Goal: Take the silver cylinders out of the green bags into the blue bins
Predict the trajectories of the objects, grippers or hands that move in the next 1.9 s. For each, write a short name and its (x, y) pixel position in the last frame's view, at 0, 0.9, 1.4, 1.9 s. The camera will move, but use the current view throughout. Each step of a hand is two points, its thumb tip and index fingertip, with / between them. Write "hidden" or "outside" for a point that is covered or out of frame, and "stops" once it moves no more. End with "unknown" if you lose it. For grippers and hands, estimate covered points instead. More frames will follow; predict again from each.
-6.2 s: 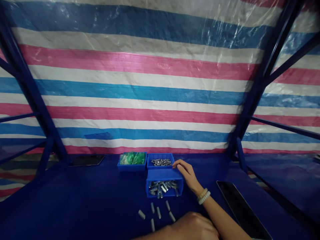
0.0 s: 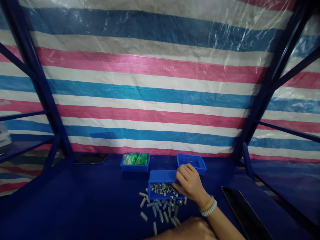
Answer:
blue plastic bin: (166, 185) (166, 182) (167, 180) (166, 176)
pile of small silver bolts: (165, 189) (166, 198) (170, 203) (170, 203)
right hand: (173, 179)/(176, 181) (174, 181)/(177, 182) (178, 180)/(181, 184) (181, 179)/(185, 185)

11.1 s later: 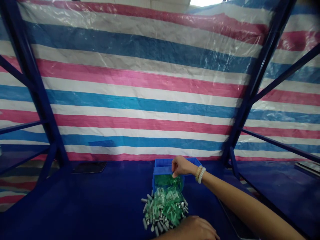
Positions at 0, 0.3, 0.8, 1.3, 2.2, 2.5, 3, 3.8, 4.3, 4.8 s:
blue plastic bin: (167, 178) (167, 177) (168, 176) (168, 174) (171, 176) (173, 176) (183, 160) (161, 162) (143, 165) (144, 165)
bunch of green plastic bags: (167, 192) (167, 197) stops
left hand: (214, 239)/outside outside outside outside outside outside outside (146, 159)/(149, 155) (135, 161)/(132, 162) (154, 172)/(155, 161)
right hand: (174, 179)/(173, 174) (173, 176)/(173, 171) (173, 172)/(174, 169) (171, 174)/(172, 170) (173, 185)/(175, 181) (176, 185)/(179, 182) (190, 167)/(193, 163) (193, 154)/(186, 154) (190, 166)/(188, 166) (189, 172)/(183, 169)

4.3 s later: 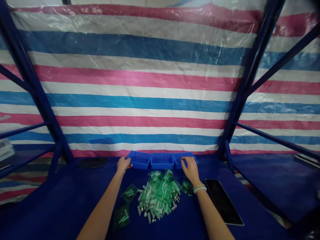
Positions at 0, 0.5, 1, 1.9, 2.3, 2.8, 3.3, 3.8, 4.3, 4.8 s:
bunch of green plastic bags: (161, 189) (161, 189) (161, 189) (161, 189) (161, 193) (162, 187) (162, 180) stops
pile of silver cylinders: (154, 205) (154, 205) (154, 205) (154, 205) (164, 205) (162, 201) (158, 190) stops
left hand: (132, 157)/(129, 157) (149, 166)/(150, 156) (152, 165)/(155, 161) (125, 236)/(134, 189) (153, 229)/(158, 183) (157, 195)/(160, 181) (153, 181)/(151, 172) (145, 172)/(147, 165) (152, 165)/(153, 163) (150, 166)/(153, 160)
right hand: (182, 160)/(181, 160) (182, 166)/(176, 163) (183, 167)/(175, 162) (179, 213)/(175, 180) (170, 223)/(168, 180) (167, 197)/(161, 181) (178, 188)/(170, 174) (189, 179)/(181, 167) (182, 170)/(173, 160) (188, 185)/(183, 177)

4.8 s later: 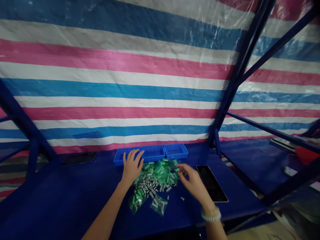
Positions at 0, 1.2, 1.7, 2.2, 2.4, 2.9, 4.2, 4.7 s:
small silver cylinder: hidden (167, 189) (164, 189) (174, 167) (174, 148) (171, 152) stops
small silver cylinder: hidden hidden hidden hidden hidden (162, 189) (167, 180) (163, 189)
left hand: (142, 159)/(145, 153) (157, 197)/(161, 188) (160, 199)/(160, 190) (153, 195)/(156, 188) (149, 196)/(152, 189) (145, 197)/(148, 191) (147, 195)/(148, 189) (162, 201)/(163, 189)
right hand: (180, 174)/(176, 167) (170, 190)/(168, 189) (162, 192)/(162, 191) (173, 169)/(170, 166) (175, 151)/(173, 146) (170, 190)/(162, 192) (166, 183)/(168, 180) (166, 193)/(162, 190)

